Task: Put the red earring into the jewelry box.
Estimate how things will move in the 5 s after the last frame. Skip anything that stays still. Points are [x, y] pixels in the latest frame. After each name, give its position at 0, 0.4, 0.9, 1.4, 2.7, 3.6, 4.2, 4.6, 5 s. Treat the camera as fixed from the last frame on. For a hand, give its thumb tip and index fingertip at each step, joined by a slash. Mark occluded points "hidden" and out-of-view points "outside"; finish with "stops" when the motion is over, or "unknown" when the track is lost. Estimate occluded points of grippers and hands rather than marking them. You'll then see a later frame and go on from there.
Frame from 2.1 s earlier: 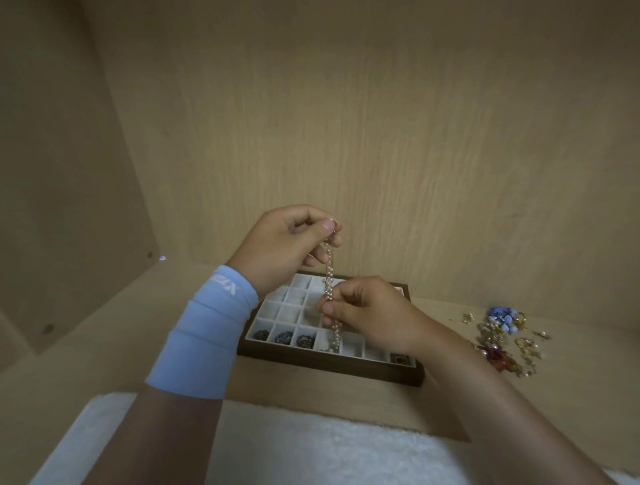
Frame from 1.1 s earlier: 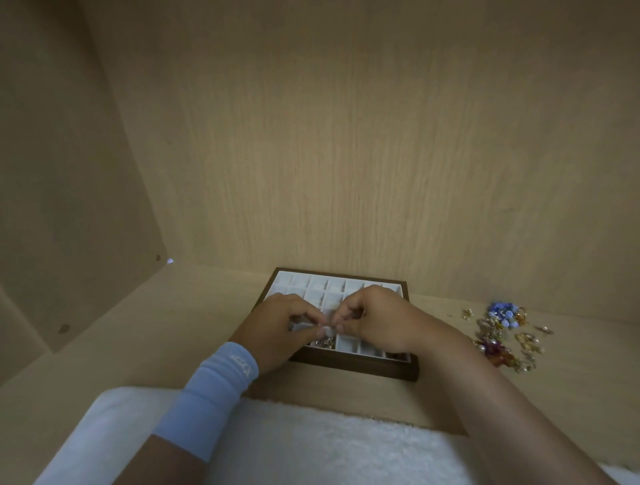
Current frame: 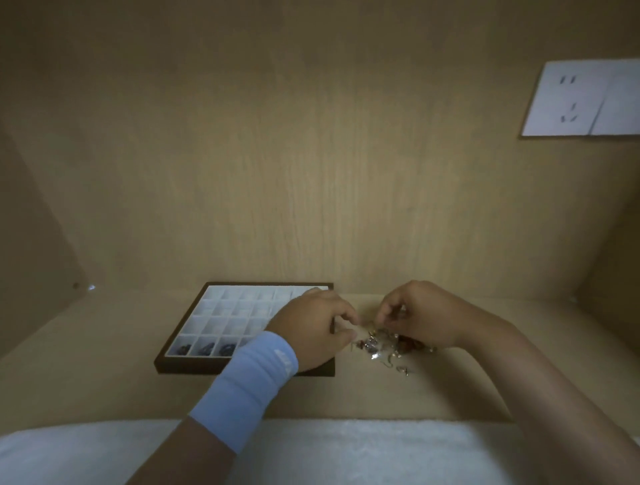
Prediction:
red-orange earring: [404, 347] [404, 347] [407, 341] [392, 347] [313, 318] [315, 325] [319, 326] stops
left hand: [355, 329]/[359, 320] [384, 332]/[385, 326] [414, 342]/[404, 334] [393, 335]/[387, 337] [305, 312]/[313, 310] [307, 319]/[312, 319] [314, 318]/[321, 317] [352, 315]/[357, 314] [393, 335]/[398, 332]
right hand: [388, 323]/[380, 330] [416, 343]/[402, 340] [414, 342]/[403, 335] [394, 357]/[384, 344] [320, 318]/[316, 317] [319, 320]/[316, 316] [325, 312]/[323, 318] [396, 315]/[388, 318] [408, 346]/[404, 337]

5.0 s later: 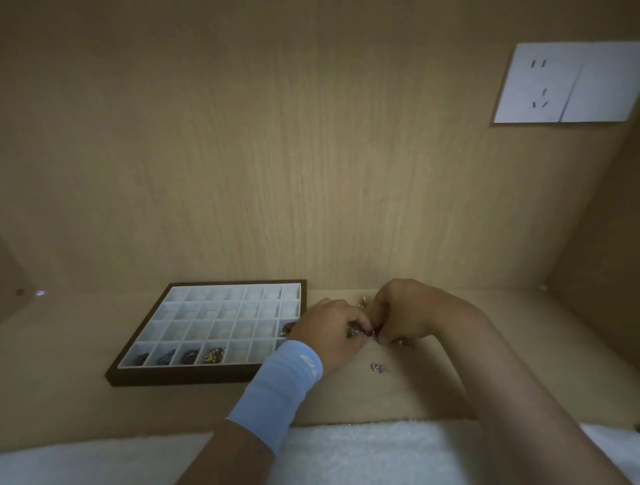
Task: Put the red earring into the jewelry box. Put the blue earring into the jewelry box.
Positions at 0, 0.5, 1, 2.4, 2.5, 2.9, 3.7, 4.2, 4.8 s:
red-orange earring: [378, 333] [345, 289] [301, 309] [290, 328] stops
blue flower earring: [394, 298] [394, 298] [394, 298] [394, 298] [394, 298] [394, 298] [391, 301] [379, 282] [310, 298]
left hand: [367, 333]/[372, 329] [347, 297]/[339, 281] [294, 317]/[298, 308] [284, 328]/[290, 329] [283, 327]/[290, 325] [356, 296]/[367, 295] [378, 304]/[382, 294] [379, 287]/[375, 272] [307, 298]/[308, 298]
right hand: [382, 344]/[378, 335] [348, 285]/[340, 282] [306, 310]/[300, 303] [293, 326]/[291, 329] [297, 325]/[293, 324] [403, 280]/[381, 279] [396, 300]/[387, 299] [379, 272]/[376, 275] [312, 295]/[312, 290]

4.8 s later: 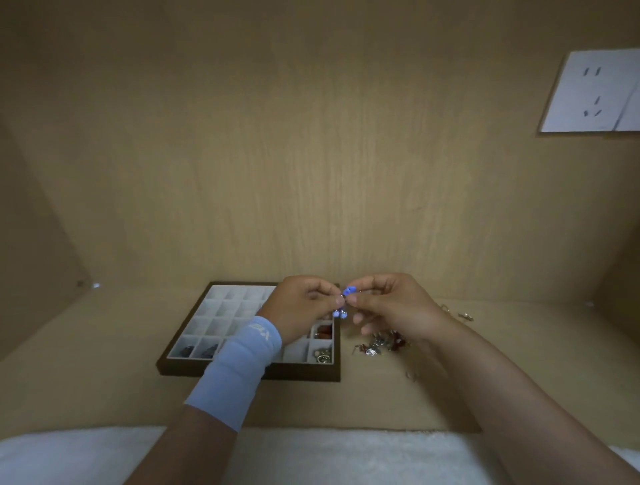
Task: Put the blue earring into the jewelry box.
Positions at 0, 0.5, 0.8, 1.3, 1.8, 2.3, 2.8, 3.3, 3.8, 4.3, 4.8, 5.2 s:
blue flower earring: [344, 302] [290, 322] [291, 323] [291, 335] [294, 354] stops
blue flower earring: [415, 312] [415, 312] [415, 312] [415, 312] [415, 312] [415, 312] [415, 312] [415, 312] [415, 312] [405, 312] [399, 304] [372, 300]
left hand: [340, 301]/[342, 301] [288, 319]/[292, 319] [288, 322]/[290, 321] [288, 323]/[288, 315] [296, 338]/[294, 343] [287, 336]/[294, 337] [296, 343]/[292, 339] [288, 328]/[295, 324] [395, 303]/[407, 301] [400, 314]/[411, 301] [394, 292]/[399, 290] [361, 288]/[365, 279]
right hand: [346, 300]/[346, 295] [301, 308]/[297, 304] [301, 307]/[297, 305] [294, 321]/[290, 326] [299, 339]/[303, 353] [295, 340]/[298, 342] [306, 343]/[293, 347] [324, 315]/[322, 325] [414, 303]/[403, 297] [411, 313]/[403, 306] [395, 293]/[393, 288] [374, 296]/[371, 301]

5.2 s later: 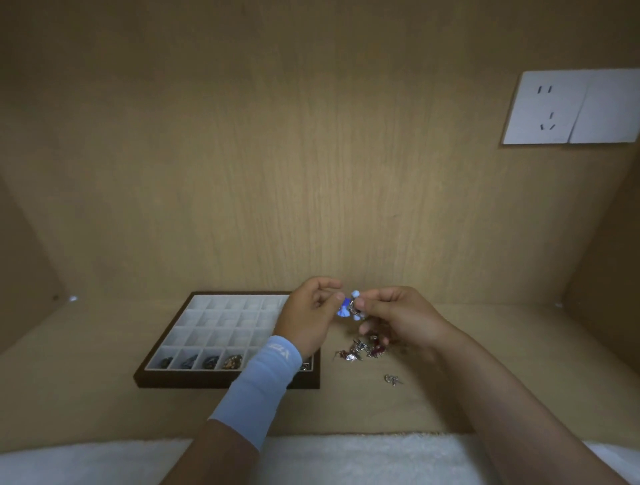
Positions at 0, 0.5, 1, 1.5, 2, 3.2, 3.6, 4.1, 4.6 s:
blue flower earring: [350, 306] [278, 317] [241, 328] [245, 332] [246, 332] [241, 354] [245, 360] [252, 363] [245, 359]
left hand: [339, 294]/[343, 285] [266, 314]/[264, 312] [240, 315]/[247, 312] [242, 319]/[238, 306] [242, 330]/[245, 319] [257, 351]/[255, 345] [248, 349]/[249, 356] [255, 355]/[259, 357] [251, 350]/[253, 353]
right hand: [352, 302]/[350, 307] [277, 313]/[278, 311] [253, 333]/[241, 326] [255, 318]/[255, 310] [247, 333]/[249, 323] [263, 334]/[267, 349] [247, 363]/[255, 362] [272, 331]/[268, 341] [250, 359]/[252, 364]

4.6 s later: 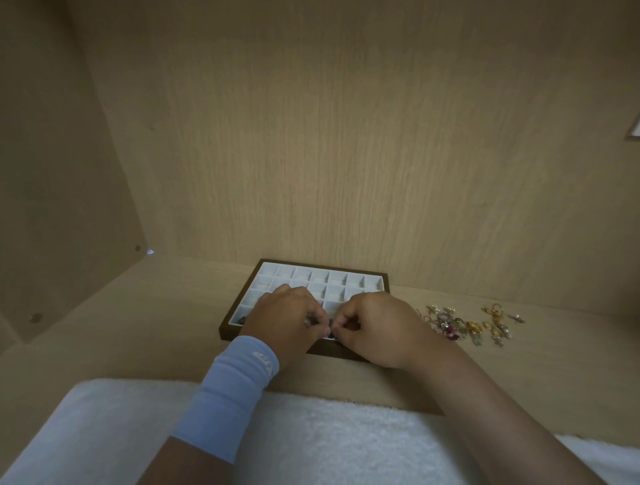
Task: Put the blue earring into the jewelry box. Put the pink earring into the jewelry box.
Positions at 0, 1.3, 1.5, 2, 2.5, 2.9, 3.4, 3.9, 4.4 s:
pink earring: [450, 333] [450, 333] [450, 333] [450, 333] [450, 333] [450, 333] [450, 333] [459, 331] [468, 330]
left hand: [332, 319]/[332, 322] [326, 310]/[327, 313] [329, 317]/[333, 320] [331, 320]/[335, 321] [331, 323]/[340, 321] [319, 312]/[330, 312] [323, 318]/[332, 318] [340, 290]/[350, 294] [450, 315]/[451, 321]
right hand: [333, 327]/[332, 333] [328, 318]/[333, 329] [332, 324]/[336, 331] [350, 318]/[335, 323] [355, 309]/[339, 314] [339, 324]/[327, 324] [350, 319]/[331, 325] [414, 279]/[399, 285] [470, 326]/[463, 323]

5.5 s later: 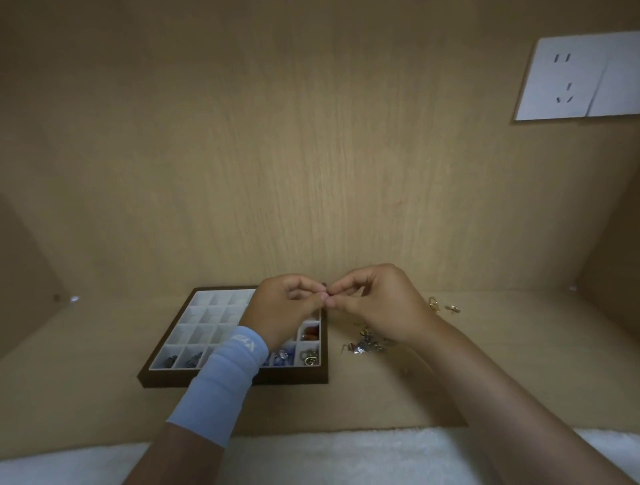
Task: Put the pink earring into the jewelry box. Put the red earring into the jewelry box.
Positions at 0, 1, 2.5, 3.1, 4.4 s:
pink earring: [326, 296] [276, 326] [285, 337] hidden hidden
pinkish-red earring: hidden hidden [378, 332] [357, 300] [282, 318]
left hand: [326, 296]/[327, 291] [271, 325]/[278, 310] [370, 328]/[374, 322] [356, 301]/[354, 295] [287, 343]/[291, 329]
right hand: [326, 299]/[329, 293] [285, 325]/[288, 332] [388, 334]/[376, 334] [360, 299]/[357, 301] [295, 309]/[300, 317]

